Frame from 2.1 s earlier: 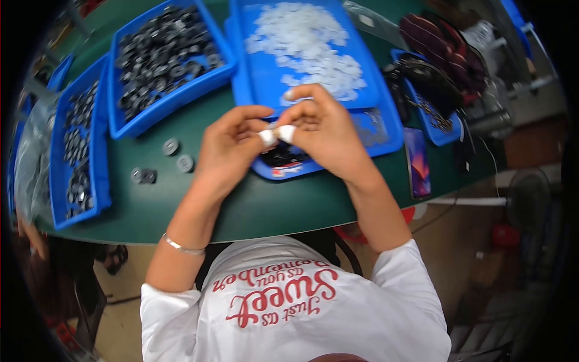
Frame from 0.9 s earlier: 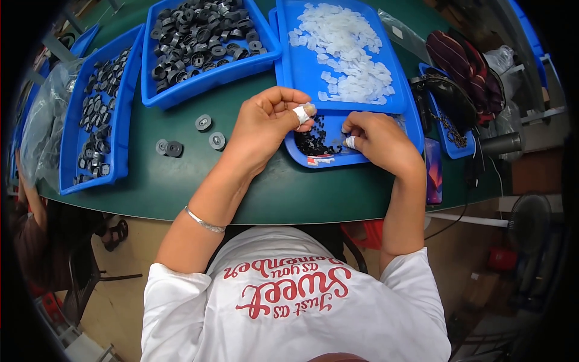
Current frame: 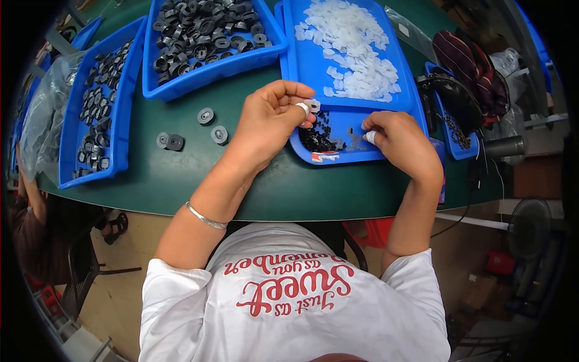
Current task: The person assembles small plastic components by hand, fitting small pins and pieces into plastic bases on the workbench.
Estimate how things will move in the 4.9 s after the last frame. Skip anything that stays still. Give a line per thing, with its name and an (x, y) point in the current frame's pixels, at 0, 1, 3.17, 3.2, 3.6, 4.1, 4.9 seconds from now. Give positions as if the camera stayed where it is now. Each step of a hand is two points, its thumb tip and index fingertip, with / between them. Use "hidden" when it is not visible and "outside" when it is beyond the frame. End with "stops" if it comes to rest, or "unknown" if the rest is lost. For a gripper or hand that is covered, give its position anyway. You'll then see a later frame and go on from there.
right hand: (376, 134)/(370, 126) (357, 136)/(354, 130) (332, 105)/(330, 104) (332, 105)/(330, 104) (334, 104)/(331, 103) (328, 105)/(330, 102) (329, 108)/(323, 103)

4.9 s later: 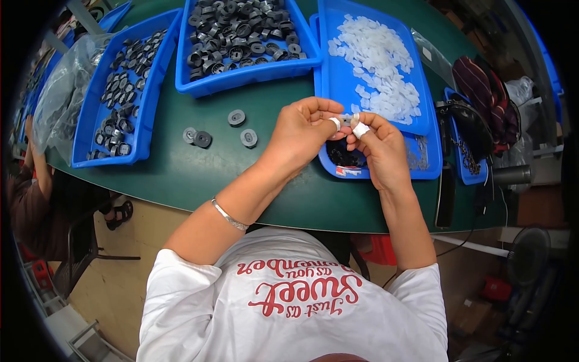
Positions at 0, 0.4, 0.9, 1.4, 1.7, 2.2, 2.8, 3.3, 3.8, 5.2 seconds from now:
small translucent white plastic base: (346, 120) (347, 121) hidden hidden hidden (297, 137) hidden hidden hidden hidden
small translucent white plastic base: hidden hidden hidden hidden hidden (357, 105) (343, 111) (348, 116) stops
left hand: (339, 120)/(340, 110) (343, 121)/(343, 114) (300, 115)/(301, 111) (343, 107)/(347, 100) (350, 89)/(360, 85) (356, 104)/(356, 101) (338, 111)/(343, 106) (342, 116)/(344, 112) (344, 117)/(348, 111) (354, 120)/(354, 109)
right hand: (356, 125)/(350, 119) (354, 125)/(349, 119) (371, 125)/(365, 123) (353, 151)/(351, 144) (349, 153)/(347, 146) (344, 154)/(340, 144) (350, 144)/(346, 138) (361, 134)/(358, 126) (365, 126)/(362, 117) (386, 152)/(389, 149)

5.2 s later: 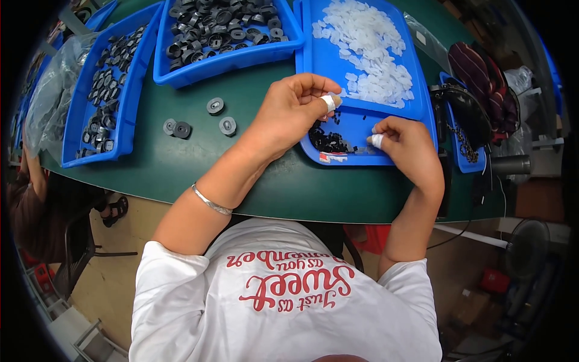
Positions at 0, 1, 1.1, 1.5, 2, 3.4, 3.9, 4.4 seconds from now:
right hand: (375, 138)/(378, 134) (381, 130)/(378, 120) (389, 133)/(385, 122) (390, 143)/(387, 136) (382, 132)/(379, 123) (344, 99)/(346, 102) (344, 100)/(346, 101) (349, 101)/(343, 100)

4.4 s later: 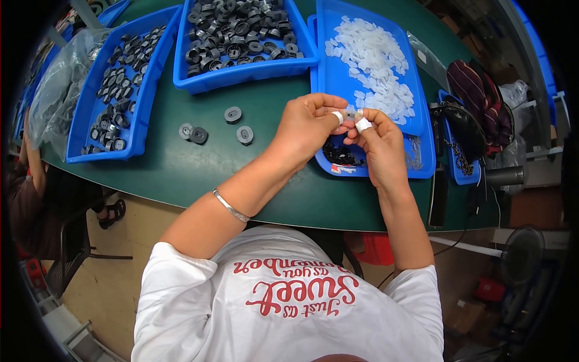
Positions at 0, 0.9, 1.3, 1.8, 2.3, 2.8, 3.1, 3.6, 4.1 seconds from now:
small translucent white plastic base: (349, 112) (317, 88) hidden hidden hidden (278, 122) stops
small translucent white plastic base: hidden hidden hidden hidden (358, 96) (358, 112) (354, 108) (355, 110) (357, 113)
left hand: (341, 115)/(344, 106) (309, 81)/(315, 75) (279, 112)/(280, 110) (345, 99)/(346, 92) (350, 100)/(355, 92) (349, 113)/(352, 105) (347, 110)/(350, 102) (348, 112)/(348, 104) (355, 113)/(353, 105)
right hand: (359, 117)/(353, 116) (359, 128)/(356, 126) (359, 137)/(358, 130) (348, 137)/(346, 132) (357, 136)/(355, 130) (366, 120)/(366, 114) (370, 118)/(368, 111) (370, 117)/(366, 111) (364, 115)/(365, 109)

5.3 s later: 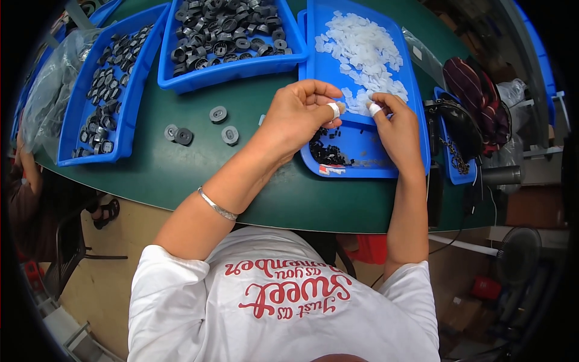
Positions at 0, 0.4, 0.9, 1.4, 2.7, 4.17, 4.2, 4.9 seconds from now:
small translucent white plastic base: (340, 107) (344, 109) (351, 121) (348, 117) (349, 113) (346, 116) (346, 116) (295, 130)
left hand: (341, 105)/(340, 98) (340, 107)/(343, 100) (347, 122)/(351, 112) (346, 120)/(348, 110) (340, 115)/(341, 101) (340, 118)/(342, 102) (339, 117)/(342, 102) (284, 41)/(288, 33)
right hand: (374, 108)/(374, 100) (367, 104)/(365, 98) (379, 153)/(374, 144) (376, 153)/(369, 147) (360, 115)/(358, 111) (356, 119)/(354, 112) (357, 119)/(354, 111) (317, 133)/(310, 122)

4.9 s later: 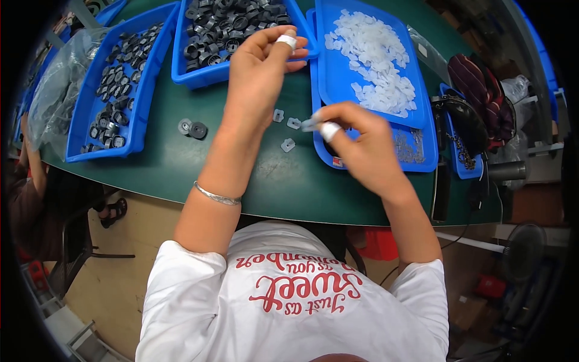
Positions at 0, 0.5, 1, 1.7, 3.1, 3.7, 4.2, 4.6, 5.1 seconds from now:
small translucent white plastic base: hidden hidden hidden (346, 106) (349, 115) (349, 114) (357, 117) (356, 118) (362, 119)
left hand: (298, 38)/(301, 31) (337, 90)/(341, 83) (349, 88)/(356, 82) (346, 107)/(346, 103) (342, 114)/(349, 107) (341, 114)/(347, 106) (348, 119)/(354, 110) (351, 118)/(353, 107) (356, 121)/(355, 106)
right hand: (330, 127)/(324, 116) (371, 134)/(365, 124) (376, 150)/(373, 148) (381, 138)/(376, 136) (357, 147)/(354, 142) (363, 127)/(360, 122) (372, 123)/(369, 119) (363, 122)/(361, 117) (367, 119)/(371, 108)

